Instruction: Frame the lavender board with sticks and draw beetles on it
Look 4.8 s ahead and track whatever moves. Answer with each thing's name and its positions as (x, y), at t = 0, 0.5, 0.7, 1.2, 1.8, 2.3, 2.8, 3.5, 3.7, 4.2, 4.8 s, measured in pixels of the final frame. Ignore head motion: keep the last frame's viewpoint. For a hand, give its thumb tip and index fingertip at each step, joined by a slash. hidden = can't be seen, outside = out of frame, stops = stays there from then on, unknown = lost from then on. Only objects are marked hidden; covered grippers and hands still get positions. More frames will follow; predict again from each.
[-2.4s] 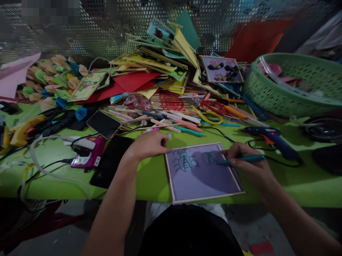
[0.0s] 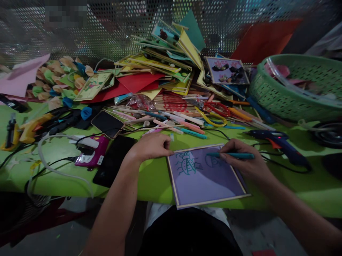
teal marker pen: (231, 155) (231, 154) (231, 154) (232, 153) (236, 154) (238, 155) (239, 155) (235, 154) (233, 153) (231, 154) (229, 154)
right hand: (217, 154)/(223, 155) (217, 153)/(223, 154) (218, 153)/(224, 154) (219, 152)/(226, 153) (223, 152)/(229, 154) (225, 153)/(231, 154) (225, 152)/(231, 153) (221, 151)/(227, 151) (220, 152)/(225, 153) (218, 153)/(223, 154) (217, 153)/(222, 154)

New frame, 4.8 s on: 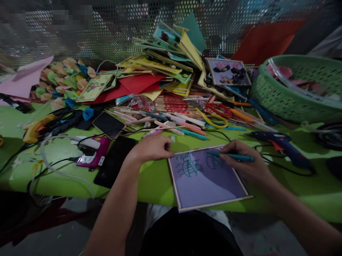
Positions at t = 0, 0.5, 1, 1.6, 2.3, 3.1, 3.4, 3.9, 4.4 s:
teal marker pen: (230, 156) (229, 157) (231, 158) (236, 154) stops
right hand: (218, 155)/(223, 156) (217, 157)/(221, 157) (218, 157)/(224, 158) (223, 152)/(229, 154) (223, 152)/(228, 154) (226, 153)/(232, 155) (226, 151)/(232, 152) (223, 151)/(230, 153) (223, 151)/(230, 154)

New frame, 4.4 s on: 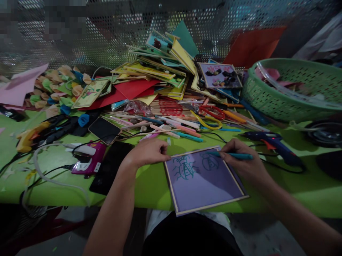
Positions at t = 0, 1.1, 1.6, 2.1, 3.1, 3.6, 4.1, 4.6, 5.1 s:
teal marker pen: (230, 155) (224, 157) (224, 158) (229, 155) (225, 156) (221, 158) (229, 156) stops
right hand: (218, 153)/(225, 155) (212, 156)/(218, 157) (212, 157)/(218, 158) (215, 153)/(222, 155) (213, 154)/(219, 156) (209, 156)/(215, 157) (216, 153)/(221, 155) stops

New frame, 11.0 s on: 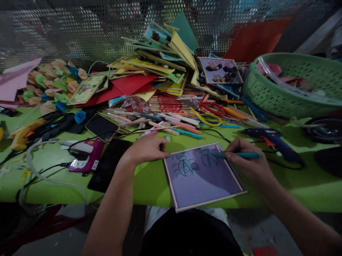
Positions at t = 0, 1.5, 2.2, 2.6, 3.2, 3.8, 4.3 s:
teal marker pen: (237, 155) (239, 156) (239, 157) (239, 157) (240, 158) (250, 152) (259, 140)
right hand: (221, 152)/(229, 155) (221, 152)/(230, 156) (224, 153)/(231, 156) (224, 153)/(230, 156) (225, 155)/(232, 157) (235, 147)/(241, 147) (243, 134)/(250, 134)

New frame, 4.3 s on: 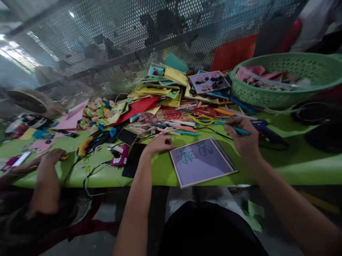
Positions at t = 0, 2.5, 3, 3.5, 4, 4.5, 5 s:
teal marker pen: (235, 129) (235, 134) (232, 134) (229, 134) (213, 137) (213, 139) (211, 139)

